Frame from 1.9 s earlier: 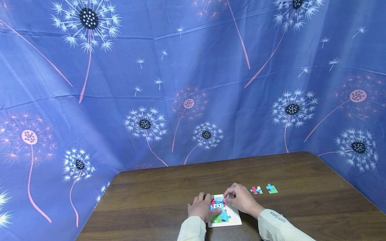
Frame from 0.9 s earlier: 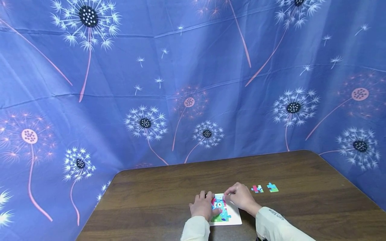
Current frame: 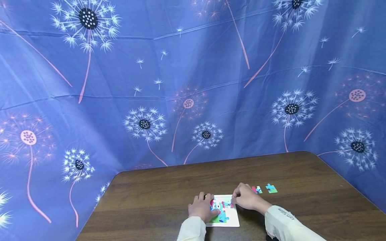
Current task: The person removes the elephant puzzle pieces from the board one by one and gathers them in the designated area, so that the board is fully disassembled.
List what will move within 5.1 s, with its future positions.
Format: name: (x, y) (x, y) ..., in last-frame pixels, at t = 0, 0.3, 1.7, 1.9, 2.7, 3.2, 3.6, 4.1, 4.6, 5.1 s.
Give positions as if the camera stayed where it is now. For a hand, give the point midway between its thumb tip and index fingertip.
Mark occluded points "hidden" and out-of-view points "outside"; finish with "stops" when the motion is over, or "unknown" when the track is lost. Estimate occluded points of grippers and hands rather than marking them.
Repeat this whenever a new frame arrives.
white, blue and pink puzzle piece: (227, 204) (228, 203) (234, 199) (237, 200) (245, 202) (247, 202) (247, 203) (247, 202) (247, 202) hidden
left hand: (220, 207) (220, 208) (217, 212) stops
right hand: (236, 204) (235, 208) (239, 204) (242, 204) (252, 207) (254, 207) (254, 207) (246, 205) (239, 206) (233, 207)

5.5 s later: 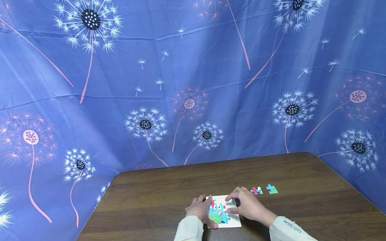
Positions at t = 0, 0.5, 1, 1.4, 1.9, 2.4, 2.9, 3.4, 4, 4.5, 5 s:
blue elephant-eye puzzle piece: (220, 209) (220, 209) (220, 209) (220, 208) (221, 208) (221, 205) (224, 204) (229, 202) (235, 202) (241, 200) (247, 199)
right hand: (230, 210) (228, 214) (228, 214) (228, 214) (228, 214) (228, 211) (230, 209) (234, 207) (242, 206) (247, 205) (254, 204)

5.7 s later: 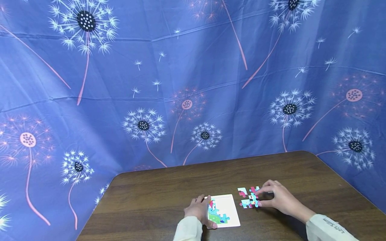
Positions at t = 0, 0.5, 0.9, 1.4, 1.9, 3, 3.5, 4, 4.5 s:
blue elephant-eye puzzle piece: (254, 199) (258, 200) (260, 202) stops
right hand: (261, 204) (266, 204) (268, 205) (268, 205) (258, 204) (241, 206) (234, 211) (230, 219) (229, 222)

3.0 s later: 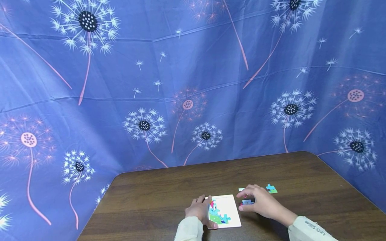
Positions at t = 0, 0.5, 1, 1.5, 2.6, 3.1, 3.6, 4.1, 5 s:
blue and green puzzle piece: (224, 219) (224, 219) (224, 219) (224, 219) (225, 216) (226, 216) (226, 216) (230, 211) (245, 205)
right hand: (242, 206) (235, 212) (231, 220) (230, 223) (232, 220) (232, 220) (232, 220) (235, 215) (250, 209)

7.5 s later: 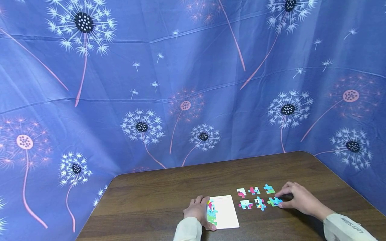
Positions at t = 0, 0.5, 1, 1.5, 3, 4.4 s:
right hand: (282, 204) (281, 203) (268, 202) (256, 201) (228, 206) (217, 210)

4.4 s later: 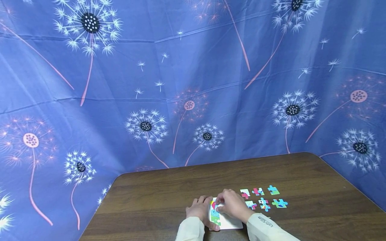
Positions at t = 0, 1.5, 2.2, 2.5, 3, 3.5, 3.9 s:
pink and yellow corner puzzle piece: (214, 205) (216, 204) (219, 204) (222, 203) (230, 204) (236, 207) (243, 208)
right hand: (221, 210) (222, 208) (225, 207) (229, 207) (234, 209) (242, 210) (249, 212)

